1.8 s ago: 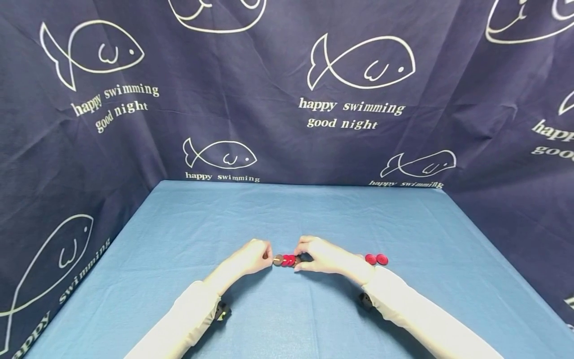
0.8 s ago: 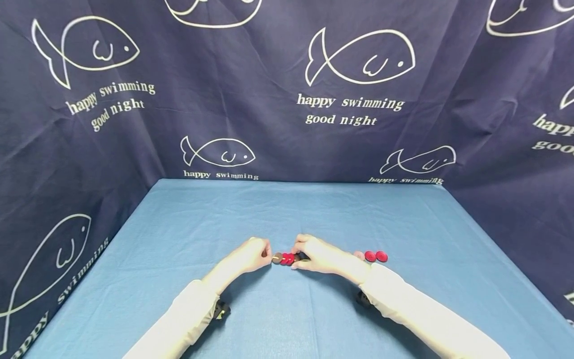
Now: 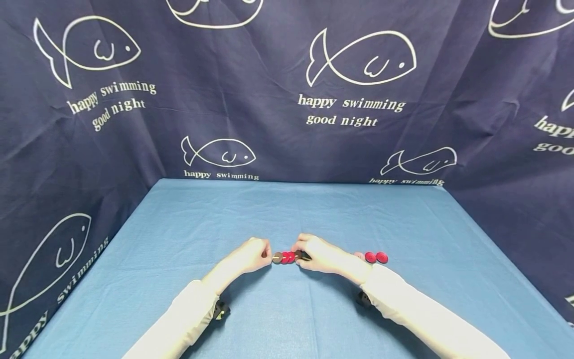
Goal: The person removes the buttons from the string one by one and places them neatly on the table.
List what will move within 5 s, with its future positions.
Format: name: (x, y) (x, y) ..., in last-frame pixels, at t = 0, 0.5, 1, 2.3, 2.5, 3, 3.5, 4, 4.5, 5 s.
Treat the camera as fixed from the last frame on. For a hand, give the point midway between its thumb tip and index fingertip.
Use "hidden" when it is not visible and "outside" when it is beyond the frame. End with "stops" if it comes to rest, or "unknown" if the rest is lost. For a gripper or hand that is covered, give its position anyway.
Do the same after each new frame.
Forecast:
brown button: (298, 255) (298, 255) (300, 254) (304, 255) (306, 255) (309, 255) (311, 255) (314, 254) (317, 255) (319, 255)
right hand: (300, 260) (300, 260) (301, 259) (308, 259) (309, 259) (312, 259) (316, 258) (319, 259) stops

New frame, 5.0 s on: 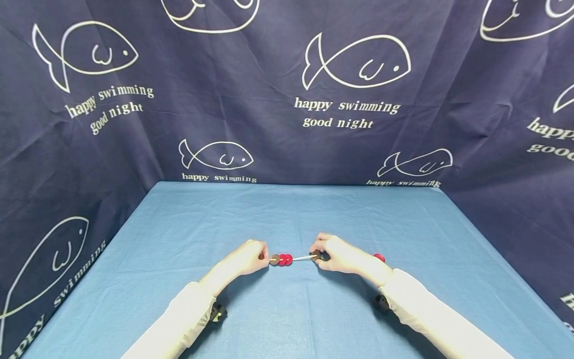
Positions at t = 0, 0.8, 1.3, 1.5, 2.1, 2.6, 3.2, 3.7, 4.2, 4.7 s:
brown button: (316, 256) (318, 256) (320, 255) (321, 255) (324, 255) (327, 253) (328, 254) (330, 254) (334, 253) (336, 254)
right hand: (320, 261) (323, 260) (324, 259) (325, 259) (328, 258) (331, 256) (332, 258) (334, 259) (337, 257) (340, 257)

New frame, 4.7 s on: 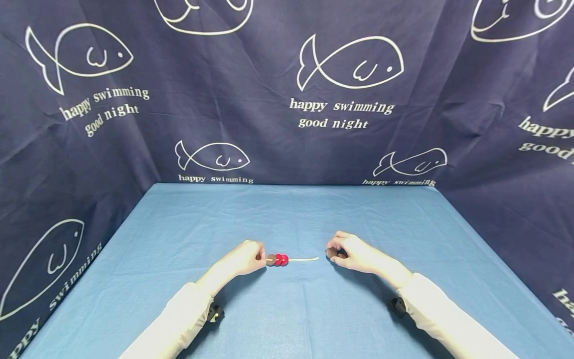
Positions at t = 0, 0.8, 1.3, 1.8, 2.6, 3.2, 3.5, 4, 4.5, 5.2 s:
brown button: (332, 253) (337, 253) (341, 253) (344, 253) (349, 253) (353, 252) (356, 252) (360, 251) (363, 252) (368, 253)
right hand: (336, 257) (341, 256) (345, 255) (350, 254) (354, 255) (359, 253) (361, 253) (365, 253) (369, 254) (374, 255)

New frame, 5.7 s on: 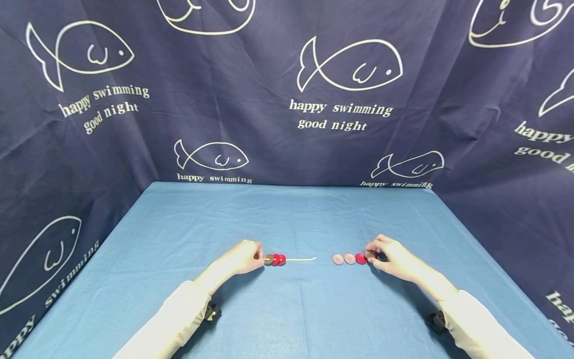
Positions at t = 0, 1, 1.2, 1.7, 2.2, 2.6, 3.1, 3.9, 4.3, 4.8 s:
brown button: (370, 254) (377, 255) (378, 256) stops
right hand: (375, 257) (382, 258) (383, 258) (386, 259) (388, 259) (388, 259) (386, 260) (387, 258) (384, 257) (374, 254)

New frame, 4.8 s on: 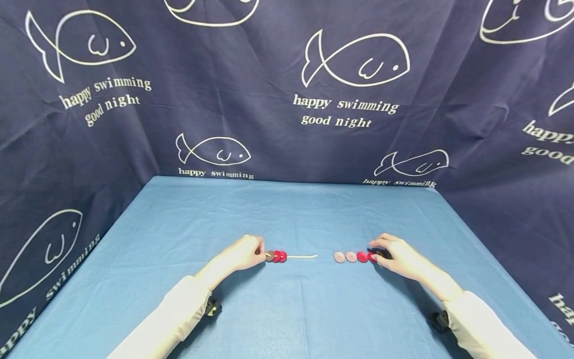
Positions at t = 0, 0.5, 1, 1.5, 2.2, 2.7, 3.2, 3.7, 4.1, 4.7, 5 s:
right hand: (377, 253) (365, 250) (351, 247) (338, 246) (323, 249) (319, 247) (314, 251) (303, 253) (295, 254) (286, 258) (284, 258)

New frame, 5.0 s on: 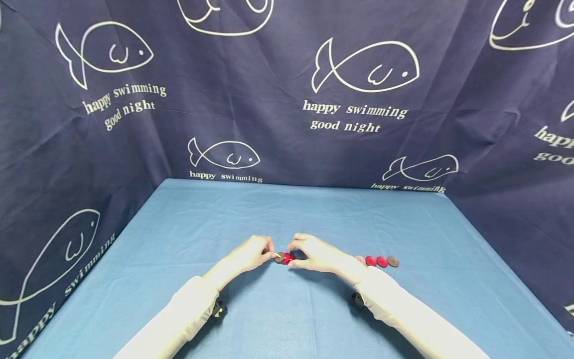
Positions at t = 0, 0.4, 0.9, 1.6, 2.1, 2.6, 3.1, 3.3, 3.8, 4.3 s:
red button: (291, 258) (291, 259) (291, 258) (291, 257) (293, 257) (297, 255) (300, 256) (303, 256) (305, 257) (308, 257)
right hand: (293, 260) (292, 263) (292, 265) (294, 263) (294, 262) (300, 260) (305, 260) (306, 261) (309, 261) (312, 261)

